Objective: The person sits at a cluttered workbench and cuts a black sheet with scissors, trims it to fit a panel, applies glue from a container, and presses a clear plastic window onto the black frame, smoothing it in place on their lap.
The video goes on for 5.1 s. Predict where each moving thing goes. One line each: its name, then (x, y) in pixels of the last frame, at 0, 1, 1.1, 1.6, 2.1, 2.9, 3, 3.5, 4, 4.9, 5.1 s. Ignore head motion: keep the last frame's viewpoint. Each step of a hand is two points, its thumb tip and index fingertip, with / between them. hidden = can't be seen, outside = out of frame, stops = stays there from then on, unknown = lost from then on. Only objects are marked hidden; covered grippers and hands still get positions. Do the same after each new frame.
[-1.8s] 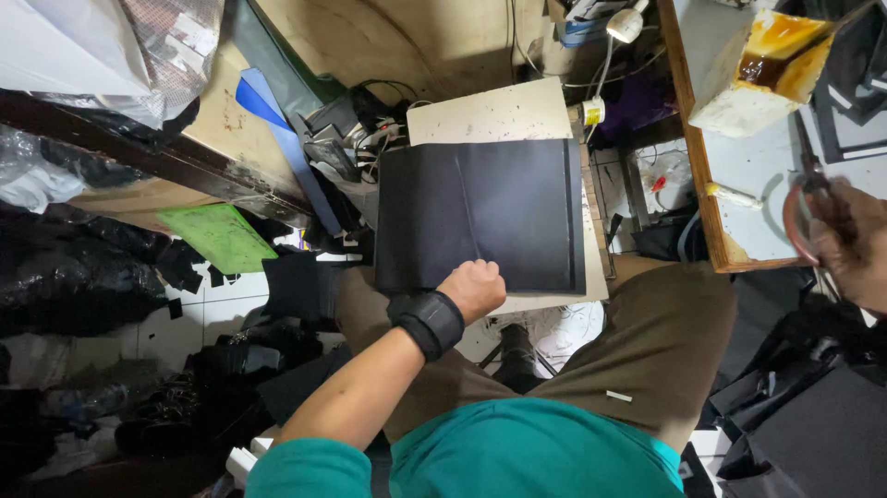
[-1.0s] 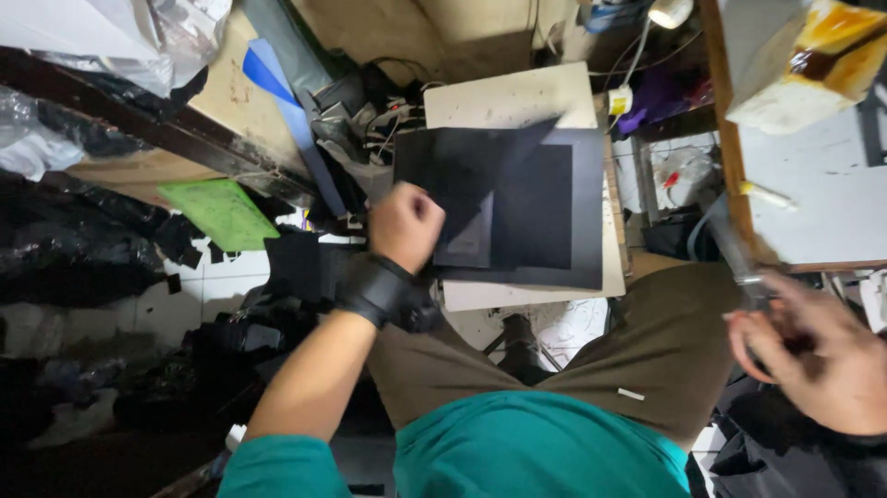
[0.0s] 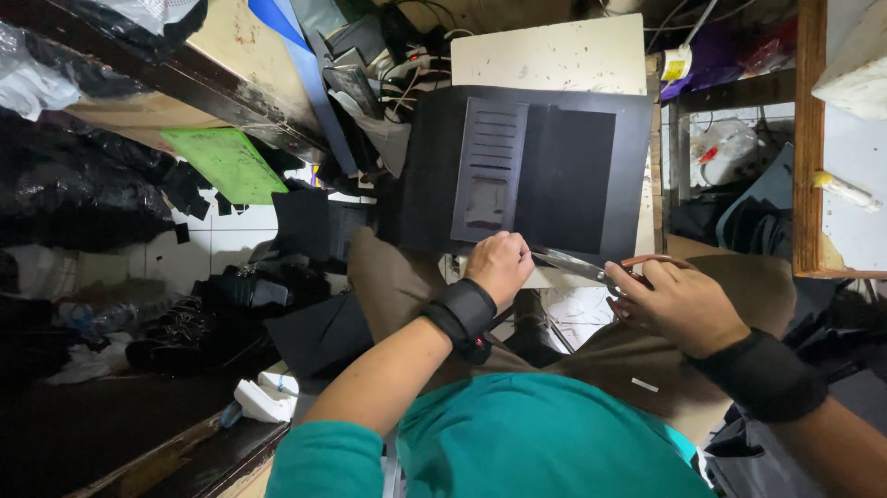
scissors with red-brown handles: (607, 277) (634, 273) (627, 274) (627, 277) (633, 276) (641, 274) (638, 274) (616, 281) (634, 277) (644, 231) (628, 206)
left hand: (523, 254)/(521, 258) (536, 264)/(524, 259) (536, 265)/(546, 246) (530, 247)/(529, 250) (534, 255)/(536, 258) (529, 258)/(541, 257) (530, 257)/(538, 258) (533, 242)/(531, 246) (531, 244)/(531, 248) (482, 166)/(500, 167) (510, 141)/(510, 127)
right hand: (617, 303)/(613, 267) (644, 301)/(642, 264) (640, 297)/(638, 267) (639, 305)/(637, 270) (643, 305)/(642, 270) (650, 314)/(647, 266) (650, 312)/(647, 267) (627, 317)/(621, 272) (649, 316)/(641, 270) (652, 272)/(654, 224) (632, 249)/(638, 201)

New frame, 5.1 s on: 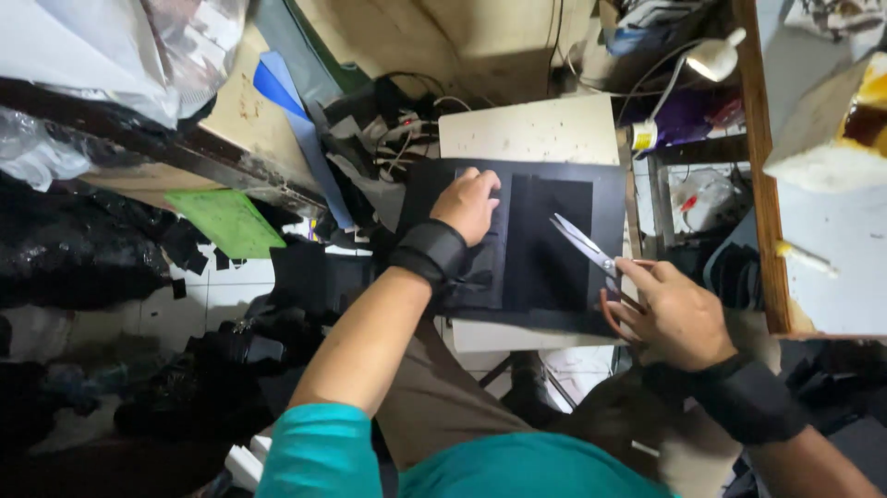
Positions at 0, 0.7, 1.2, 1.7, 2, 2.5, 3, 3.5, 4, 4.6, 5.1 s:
scissors with red-brown handles: (610, 266) (586, 234) (579, 234) (583, 236) (580, 233) (580, 231) (579, 234) (579, 234) (693, 257) (861, 277) (884, 260)
black folder cover with card-slot panel: (510, 243) (512, 265) (509, 261) (508, 259) (510, 263) (510, 261) (509, 261) (510, 261) (511, 249) (499, 249) (504, 242)
left hand: (495, 203)/(495, 190) (537, 183)/(534, 184) (536, 179)/(529, 184) (533, 190)/(530, 182) (537, 189)/(534, 190) (531, 174)/(525, 179) (530, 182)/(520, 183) (527, 191)/(516, 191) (457, 222)/(439, 212) (447, 256)/(438, 226) (458, 212)/(477, 179)
right hand: (616, 307)/(618, 261) (585, 272)/(589, 226) (584, 270)/(583, 225) (585, 271)/(588, 229) (586, 269)/(585, 226) (584, 267)/(586, 223) (586, 269)/(586, 227) (582, 269)/(583, 227) (697, 302)/(709, 250) (863, 329)/(864, 277) outside

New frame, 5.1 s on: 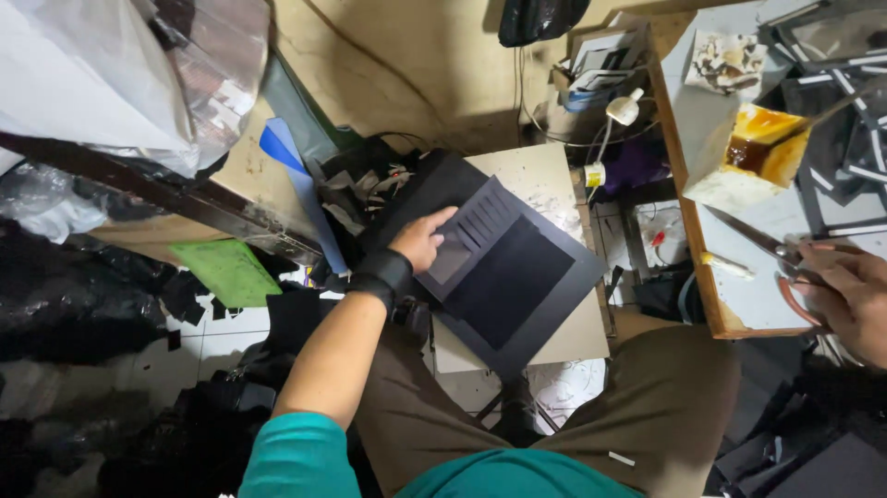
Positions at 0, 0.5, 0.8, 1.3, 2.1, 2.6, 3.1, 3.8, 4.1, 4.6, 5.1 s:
small white glue applicator stick: (726, 264) (724, 260) (739, 240) (759, 149) (770, 153) (598, 215) (548, 207) (547, 213) (544, 242) (542, 291) (542, 321)
left hand: (441, 238)/(456, 209) (420, 274)/(415, 247) (422, 283)/(411, 257) (514, 300)/(533, 272) (531, 302)/(540, 286) (524, 286)/(532, 267) (525, 277)/(522, 269) (513, 283)/(524, 268) (509, 282)/(521, 267) stops
right hand: (807, 287)/(805, 242) (735, 280)/(742, 245) (754, 252)/(749, 231) (752, 148)/(779, 165) (794, 139)/(777, 130) (600, 207)/(590, 203) (546, 202)/(548, 202) (545, 212)/(545, 209) (544, 241)/(545, 237) (547, 293)/(542, 296) (546, 320)/(546, 323)

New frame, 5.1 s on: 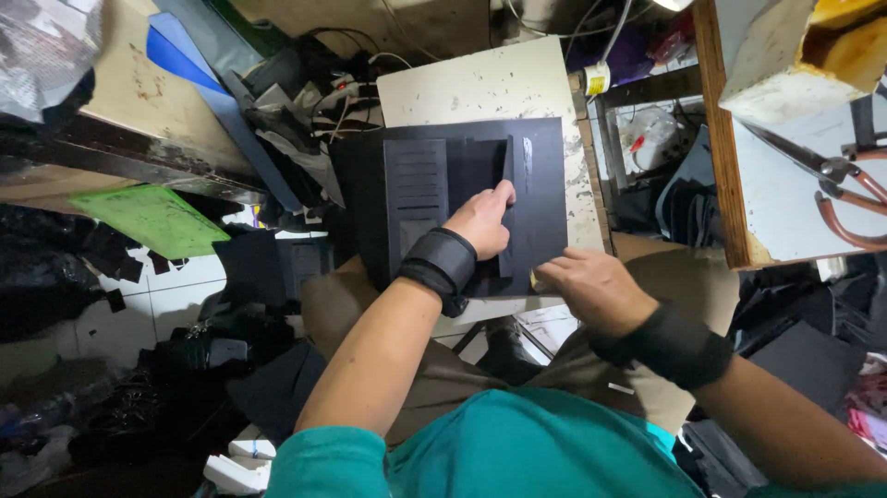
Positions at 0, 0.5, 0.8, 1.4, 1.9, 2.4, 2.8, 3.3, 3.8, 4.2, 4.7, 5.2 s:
black folder cover with card-slot panel: (453, 209) (455, 214) (455, 214) (455, 214) (455, 214) (454, 215) (473, 221) (499, 186) (498, 186) (498, 180) (488, 180) (498, 195)
small white glue applicator stick: (541, 277) (671, 225) (761, 204) (756, 211) (756, 209) (761, 207) (760, 208) (760, 206) (769, 209) stops
left hand: (498, 225)/(511, 204) (521, 242)/(519, 182) (523, 248)/(521, 170) (518, 254)/(494, 146) (526, 237)/(503, 160) (401, 213)/(381, 190) (432, 187)/(434, 151) (475, 152)/(500, 101) (419, 242)/(428, 211) (424, 255)/(422, 221) (438, 243)/(432, 221) (467, 275)/(478, 246)
right hand: (547, 278)/(546, 281) (687, 234)/(678, 217) (767, 215)/(773, 198) (767, 226)/(764, 204) (761, 220)/(761, 203) (762, 227)/(777, 196) (771, 224)/(787, 195) (775, 222)/(798, 197) (608, 233)/(587, 208) (597, 224)/(586, 195) (569, 226)/(565, 204) (545, 251)/(527, 237)

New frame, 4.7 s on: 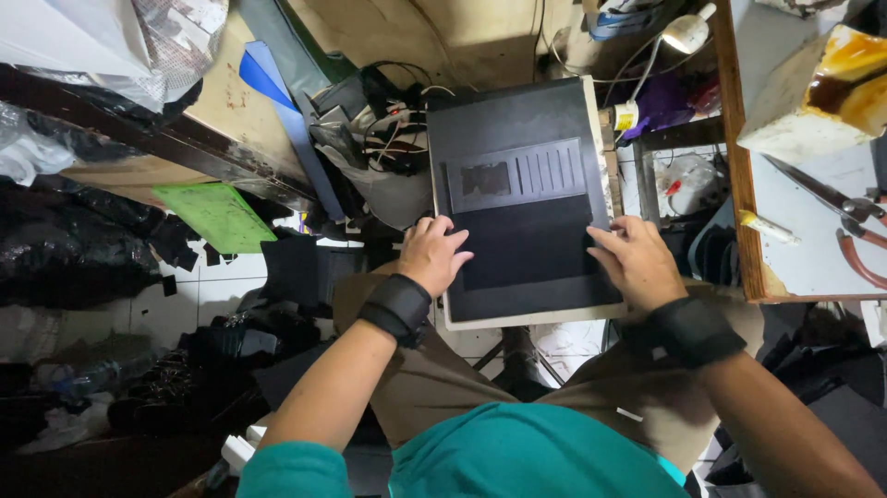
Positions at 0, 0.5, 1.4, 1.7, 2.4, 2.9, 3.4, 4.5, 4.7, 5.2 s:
left hand: (469, 257)/(465, 237) (493, 288)/(506, 262) (490, 309)/(479, 310) (482, 291)/(474, 290) (461, 283)/(449, 282) (474, 289)/(462, 290) (478, 289)/(465, 291) (483, 279)/(477, 272) (502, 272)/(492, 272) (496, 287)/(487, 286)
right hand: (594, 252)/(592, 230) (570, 272)/(553, 257) (695, 282)/(690, 284) outside outside (861, 62)/(849, 46) (880, 53)/(871, 62) outside outside outside

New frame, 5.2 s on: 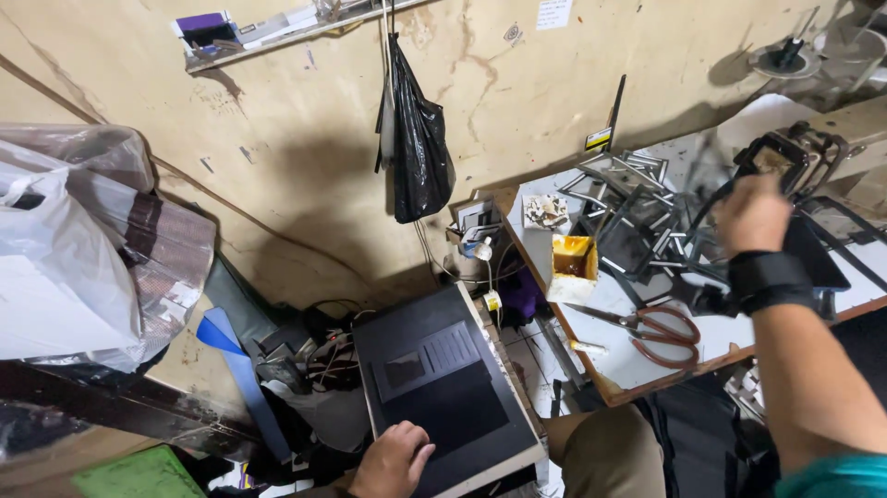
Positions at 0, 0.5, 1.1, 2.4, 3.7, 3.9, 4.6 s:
clear plastic window with black border: (723, 180) (527, 258) (441, 352) (441, 395) (445, 402) (442, 397) (416, 378)
left hand: (432, 447)/(424, 449) (406, 351)/(441, 346) (427, 395)/(427, 364) (447, 369)/(446, 352) (444, 375)/(441, 357) (436, 373)/(434, 357) (379, 344)/(373, 327)
right hand: (726, 199)/(740, 190) (604, 331)/(582, 286) (481, 342)/(474, 324) (456, 362)/(452, 362) (460, 367)/(457, 368) (476, 365)/(473, 367) (495, 411)/(470, 373)

